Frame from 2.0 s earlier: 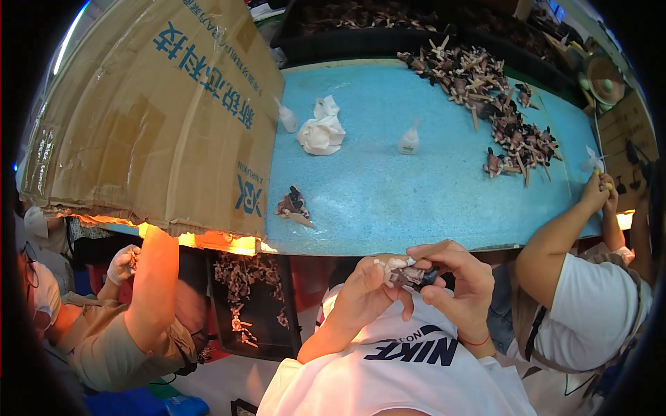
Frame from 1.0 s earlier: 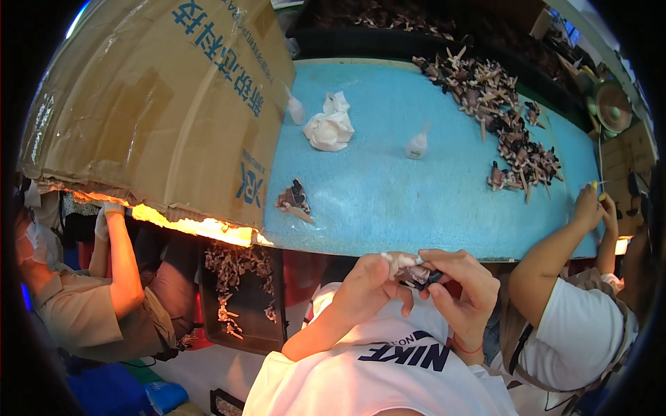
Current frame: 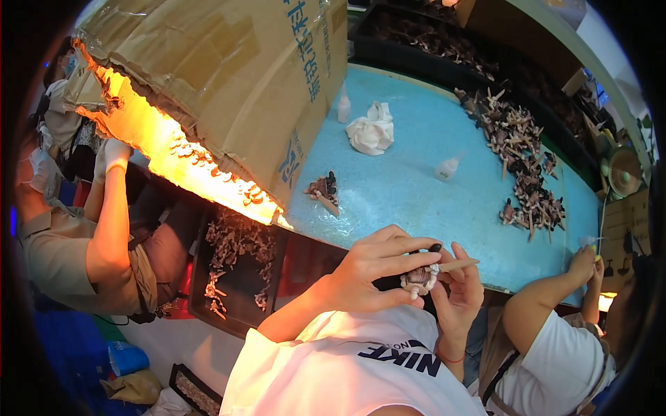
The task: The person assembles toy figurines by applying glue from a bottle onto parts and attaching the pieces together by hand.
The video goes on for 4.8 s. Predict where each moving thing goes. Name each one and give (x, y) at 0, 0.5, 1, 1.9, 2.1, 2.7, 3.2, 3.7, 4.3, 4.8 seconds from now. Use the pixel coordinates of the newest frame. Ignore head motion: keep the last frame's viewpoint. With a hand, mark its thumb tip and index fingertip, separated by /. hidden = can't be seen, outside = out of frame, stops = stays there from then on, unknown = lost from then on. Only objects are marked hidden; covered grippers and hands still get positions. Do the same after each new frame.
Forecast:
toy warrior figurine with sword: (419, 278) (388, 268) (357, 236) (241, 268) (241, 292) (262, 280) hidden hidden hidden hidden
toy warrior figurine with sword: (324, 190) (324, 190) (324, 190) (324, 190) (324, 190) (324, 190) (319, 187) (369, 197) (380, 205) (381, 197)
left hand: (416, 304)/(437, 256) (387, 289)/(398, 259) (332, 212)/(371, 234) (220, 257)/(237, 259) (227, 279)/(241, 285) (261, 280)/(259, 276) (353, 214)/(352, 188) (375, 212)/(384, 195) (380, 206)/(379, 184) (354, 268)/(364, 253)
right hand: (428, 282)/(451, 247) (418, 281)/(426, 247) (407, 284)/(411, 254) (394, 292)/(387, 266) (392, 293)/(385, 267) (391, 294)/(381, 270) (394, 299)/(390, 273) (408, 292)/(405, 269) (421, 275)/(418, 259) (422, 267)/(415, 256)

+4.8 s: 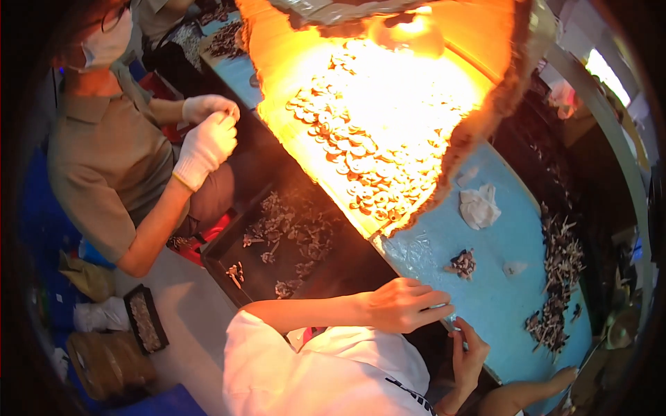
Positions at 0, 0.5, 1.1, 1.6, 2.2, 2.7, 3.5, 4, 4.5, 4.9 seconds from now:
translucent glue bottle with long nozzle: (514, 268) (514, 268) (514, 268) (514, 268) (514, 268) (514, 268) (514, 268) (514, 268) (507, 269) (525, 299)
small round beige toy part: hidden hidden hidden hidden (475, 322) (489, 334) (479, 309) stops
left hand: (429, 314)/(447, 307) (396, 193)/(399, 186) (418, 148)/(421, 146) (349, 186)/(347, 186) (478, 320)/(483, 315) (481, 331)/(498, 325) (474, 295)/(483, 294) (466, 249)/(472, 243) (454, 265)/(464, 253) (451, 267)/(452, 257)
right hand: (459, 335)/(460, 323) (432, 330)/(429, 322) (421, 332)/(419, 324) (419, 335)/(420, 325) (472, 348)/(479, 339) (492, 345)/(496, 336) (518, 332)/(522, 326) (503, 284)/(523, 267) (497, 276)/(507, 268) (516, 303)/(517, 296)

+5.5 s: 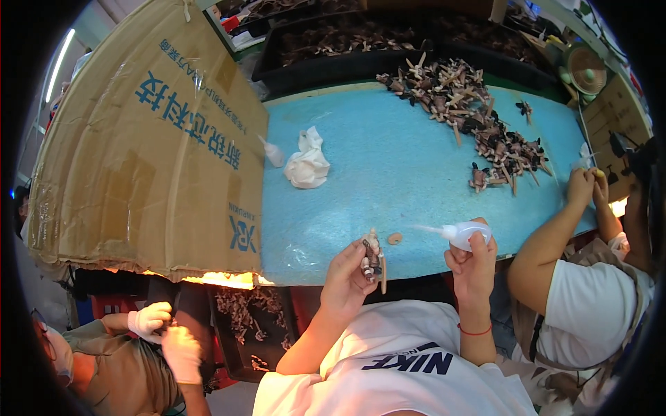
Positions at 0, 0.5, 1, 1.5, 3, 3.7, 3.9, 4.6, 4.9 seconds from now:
toy warrior figurine with sword: (371, 257) (383, 247) (388, 267) (387, 269) (388, 270) (388, 276) stops
translucent glue bottle with long nozzle: (467, 235) (488, 244) (456, 290) (450, 290) (448, 291) (459, 289) (457, 289) stops
left hand: (358, 248)/(374, 241) (387, 265)/(382, 240) (397, 283)/(377, 263) (397, 285)/(374, 267) (397, 286)/(375, 267) (398, 291)/(375, 272) stops
right hand: (474, 230)/(467, 237) (496, 249)/(490, 235) (457, 304)/(480, 271) (443, 309)/(473, 277) (439, 314)/(466, 278) (447, 314)/(477, 278) (442, 313)/(473, 279) (438, 318)/(469, 284) (440, 316)/(468, 284)

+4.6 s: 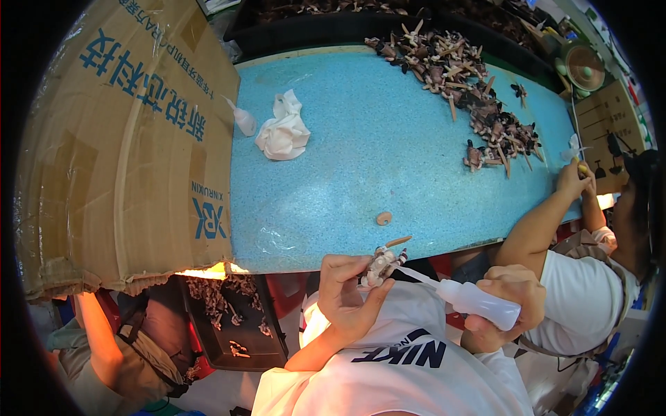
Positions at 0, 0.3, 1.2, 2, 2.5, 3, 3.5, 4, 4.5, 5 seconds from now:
toy warrior figurine with sword: (381, 266) (382, 266) (381, 268) (381, 267) (382, 266) (381, 267) (379, 268) (379, 268) (393, 269) (395, 268)
translucent glue bottle with long nozzle: (480, 303) (481, 302) (486, 300) (470, 310) (475, 308) (479, 306) (479, 296) (481, 294) (491, 210) (435, 161)
left hand: (389, 284)/(366, 263) (391, 284)/(367, 263) (389, 284)/(365, 264) (390, 286)/(368, 263) (390, 286)/(368, 263) (391, 286)/(368, 262) (392, 286)/(368, 261) (391, 284)/(369, 261) (400, 285)/(378, 261) (400, 287)/(382, 261)

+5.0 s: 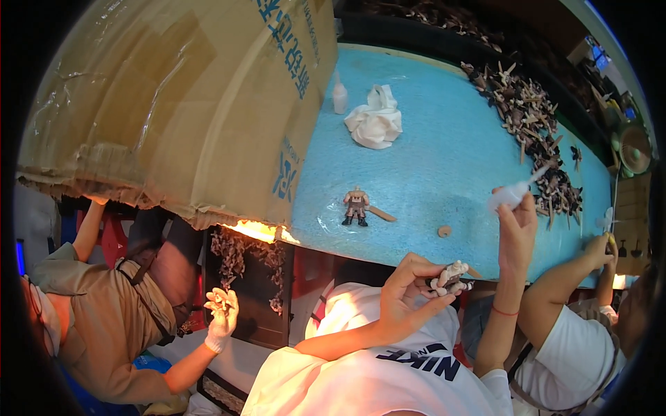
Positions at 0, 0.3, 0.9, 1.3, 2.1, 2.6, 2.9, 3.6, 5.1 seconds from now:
toy warrior figurine with sword: (450, 280) (451, 281) (403, 240) (410, 243) (427, 255) (427, 261) (429, 261) (432, 264) (443, 277)
translucent glue bottle with long nozzle: (509, 197) (472, 184) stops
small round beige toy part: (443, 231) (443, 231) (443, 231) (449, 234) (474, 273) (451, 275) (449, 274) (447, 274) hidden
left hand: (447, 299)/(442, 270) (450, 301)/(445, 271) (407, 257)/(393, 240) (411, 261)/(402, 236) (423, 272)/(418, 250) (417, 272)/(417, 260) (419, 272)/(420, 261) (411, 269)/(419, 258) (433, 301)/(442, 270)
right hand: (501, 206)/(510, 190) (467, 194)/(476, 182) (476, 228)/(476, 213) (447, 240)/(451, 227) (480, 274)/(475, 258) (462, 277)/(460, 263) (458, 275)/(461, 267) (454, 276)/(457, 271) (453, 299)/(474, 241)

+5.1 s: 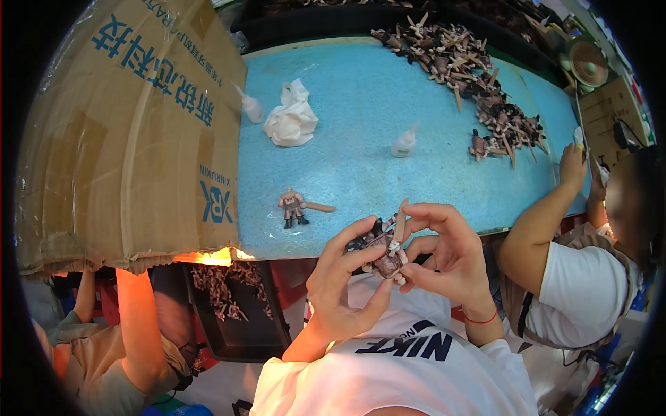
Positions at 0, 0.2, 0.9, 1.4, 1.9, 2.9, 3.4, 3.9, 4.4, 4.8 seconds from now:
toy warrior figurine with sword: (385, 253) (386, 254) (390, 251) (386, 247) (373, 239) (391, 257) (380, 263) (347, 266) (364, 257) (377, 249)
left hand: (386, 279)/(380, 246) (387, 281)/(380, 247) (386, 278)/(385, 246) (387, 269)/(382, 239) (344, 245)/(368, 221) (350, 254)/(398, 235) (353, 271)/(385, 245) (367, 286)/(348, 239) (376, 278)/(366, 237) (393, 267)/(387, 230)
right hand: (404, 272)/(406, 206) (405, 273)/(403, 207) (406, 273)/(401, 209) (404, 265)/(399, 204) (424, 252)/(436, 209) (405, 270)/(405, 245) (401, 276)/(398, 255) (371, 283)/(367, 225) (381, 274)/(370, 230) (394, 261)/(399, 209)

